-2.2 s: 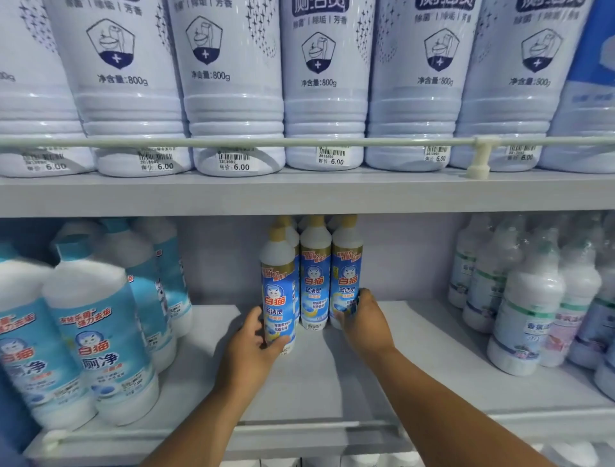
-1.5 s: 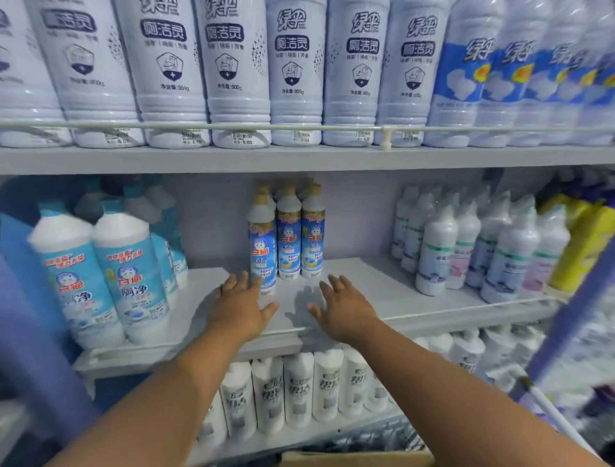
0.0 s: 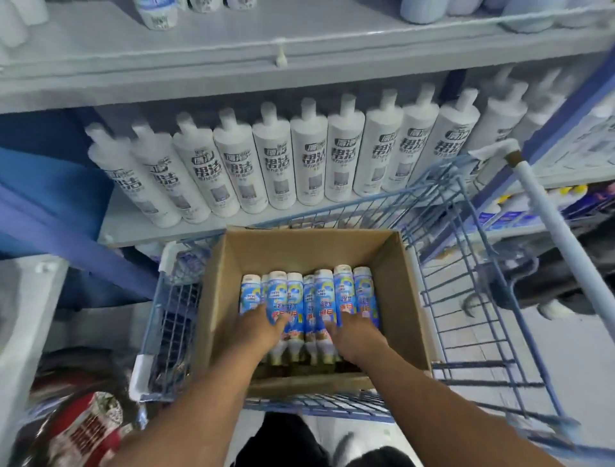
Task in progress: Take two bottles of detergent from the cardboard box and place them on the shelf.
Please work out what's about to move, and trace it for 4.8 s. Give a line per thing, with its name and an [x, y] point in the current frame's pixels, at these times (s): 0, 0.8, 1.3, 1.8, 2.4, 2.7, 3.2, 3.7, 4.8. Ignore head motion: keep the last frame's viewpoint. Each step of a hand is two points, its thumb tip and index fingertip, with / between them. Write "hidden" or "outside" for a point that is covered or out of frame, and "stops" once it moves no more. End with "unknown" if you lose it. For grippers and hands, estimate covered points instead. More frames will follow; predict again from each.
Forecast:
blue-label detergent bottle with gold cap: [278, 303] [277, 308] [277, 305] [272, 299] [281, 297] [268, 285] [128, 69] outside outside
blue-label detergent bottle with gold cap: [325, 306] [321, 302] [316, 301] [321, 296] [329, 298] [344, 274] [263, 68] outside outside
left hand: [287, 311]/[266, 314] [287, 323]/[270, 337] [283, 323]/[269, 329] [281, 301]/[273, 318] [295, 305]/[292, 322] [280, 293]/[280, 305] [100, 49]/[166, 125] outside/[150, 28] [182, 77]/outside
right hand: [326, 321]/[342, 321] [318, 318]/[325, 332] [292, 325]/[317, 329] [309, 304]/[320, 317] [327, 312]/[333, 325] [341, 295]/[338, 316] [251, 80]/[260, 153] outside/[177, 34] [210, 64]/outside

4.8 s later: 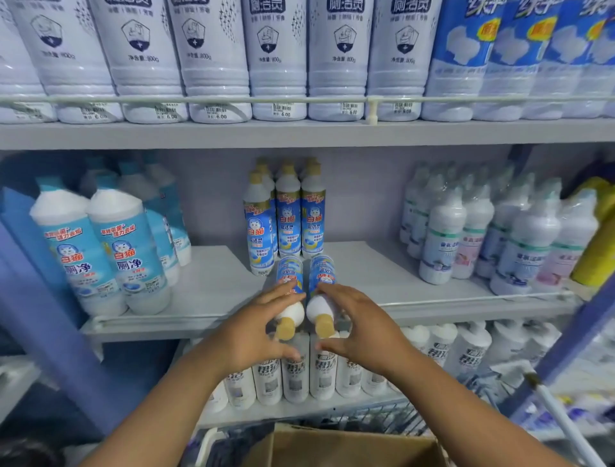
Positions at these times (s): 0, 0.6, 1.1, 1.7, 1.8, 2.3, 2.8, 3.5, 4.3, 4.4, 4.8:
blue-label detergent bottle with gold cap: [289, 291] [284, 271] [290, 236] [290, 230] [290, 230] [290, 226] stops
blue-label detergent bottle with gold cap: [321, 289] [318, 269] [318, 236] [317, 230] [317, 231] [317, 224] stops
left hand: [301, 359]/[303, 291] [300, 293]/[295, 261] [307, 196]/[288, 192] [300, 178]/[294, 180] [304, 183]/[296, 177] [296, 257]/[286, 249] [297, 263]/[284, 250] stops
right hand: [316, 346]/[319, 283] [313, 286]/[315, 263] [319, 192]/[317, 195] [317, 176]/[314, 180] [316, 179]/[314, 180] [309, 263]/[313, 241] [311, 268]/[314, 246] [312, 265]/[313, 246] [312, 262]/[321, 247] stops

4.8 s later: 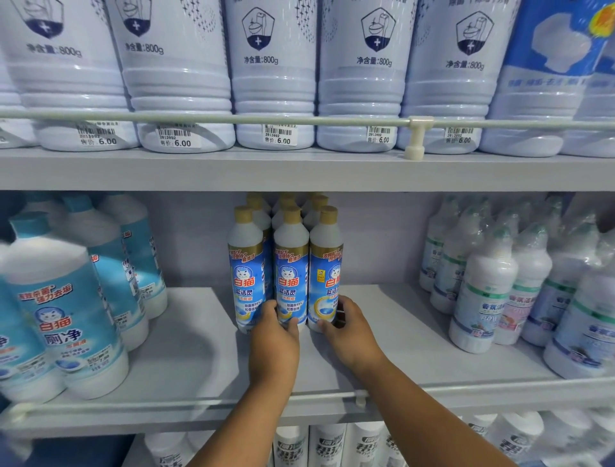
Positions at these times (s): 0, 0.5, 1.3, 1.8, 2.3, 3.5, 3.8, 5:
blue-label detergent bottle with gold cap: [326, 268] [324, 268] [325, 270] [324, 271] [325, 284] stops
left hand: [297, 317]/[282, 304] [299, 317]/[283, 304] [268, 322]/[257, 301] [264, 318]/[256, 304] [260, 371]/[251, 337] outside outside outside
right hand: [315, 316]/[325, 297] [315, 316]/[325, 298] [318, 318]/[325, 300] [317, 316]/[320, 301] [328, 378]/[347, 340] outside outside outside

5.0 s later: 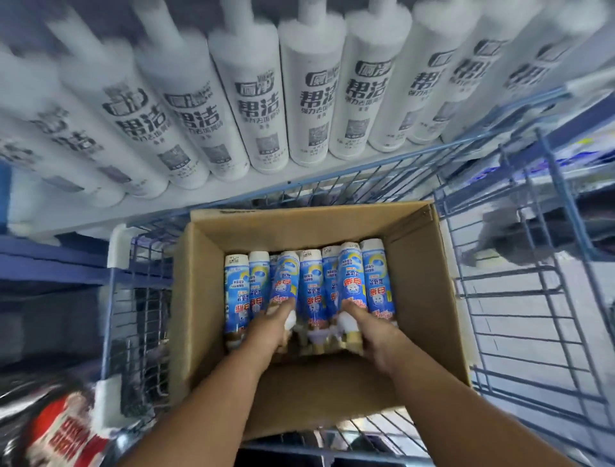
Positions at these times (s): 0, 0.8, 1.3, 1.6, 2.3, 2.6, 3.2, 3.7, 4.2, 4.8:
blue-label detergent bottle with gold cap: [284, 289] [263, 375] hidden hidden hidden hidden hidden hidden hidden outside
blue-label detergent bottle with gold cap: [352, 287] [392, 353] hidden hidden hidden hidden hidden hidden hidden hidden
left hand: [293, 297]/[278, 312] [282, 438]/[281, 437] unknown
right hand: [338, 302]/[344, 316] [411, 405]/[399, 424] unknown

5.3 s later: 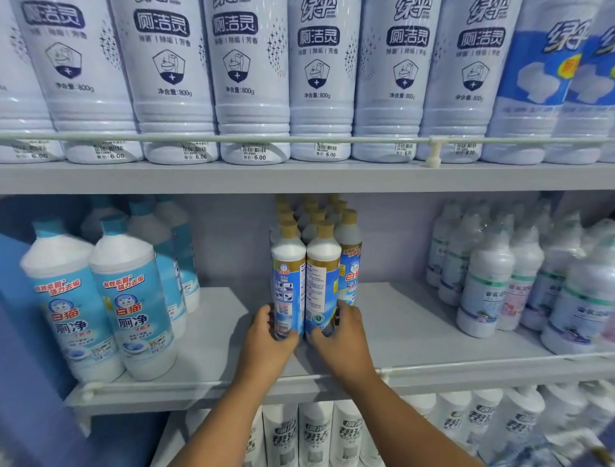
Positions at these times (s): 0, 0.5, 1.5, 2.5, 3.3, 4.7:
left hand: [296, 336]/[285, 313] [298, 330]/[285, 310] [299, 331]/[285, 315] [256, 234]/[282, 253] [272, 247]/[297, 263] [314, 325]/[288, 304]
right hand: [313, 327]/[324, 300] [313, 325]/[321, 302] [314, 326]/[326, 307] [361, 248]/[357, 252] [364, 251]/[339, 262] [307, 319]/[323, 298]

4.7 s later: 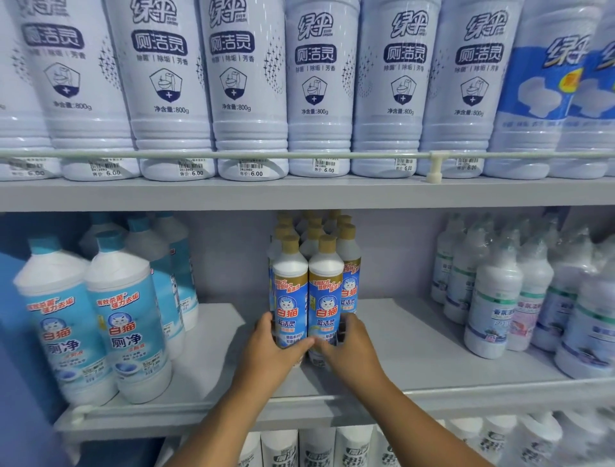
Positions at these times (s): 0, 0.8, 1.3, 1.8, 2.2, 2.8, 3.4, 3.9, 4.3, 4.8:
left hand: [315, 345]/[288, 322] [302, 347]/[275, 326] [300, 427]/[280, 377] outside outside outside outside outside outside outside
right hand: [308, 339]/[324, 317] [302, 348]/[316, 325] [350, 423]/[367, 369] outside outside outside outside outside outside outside

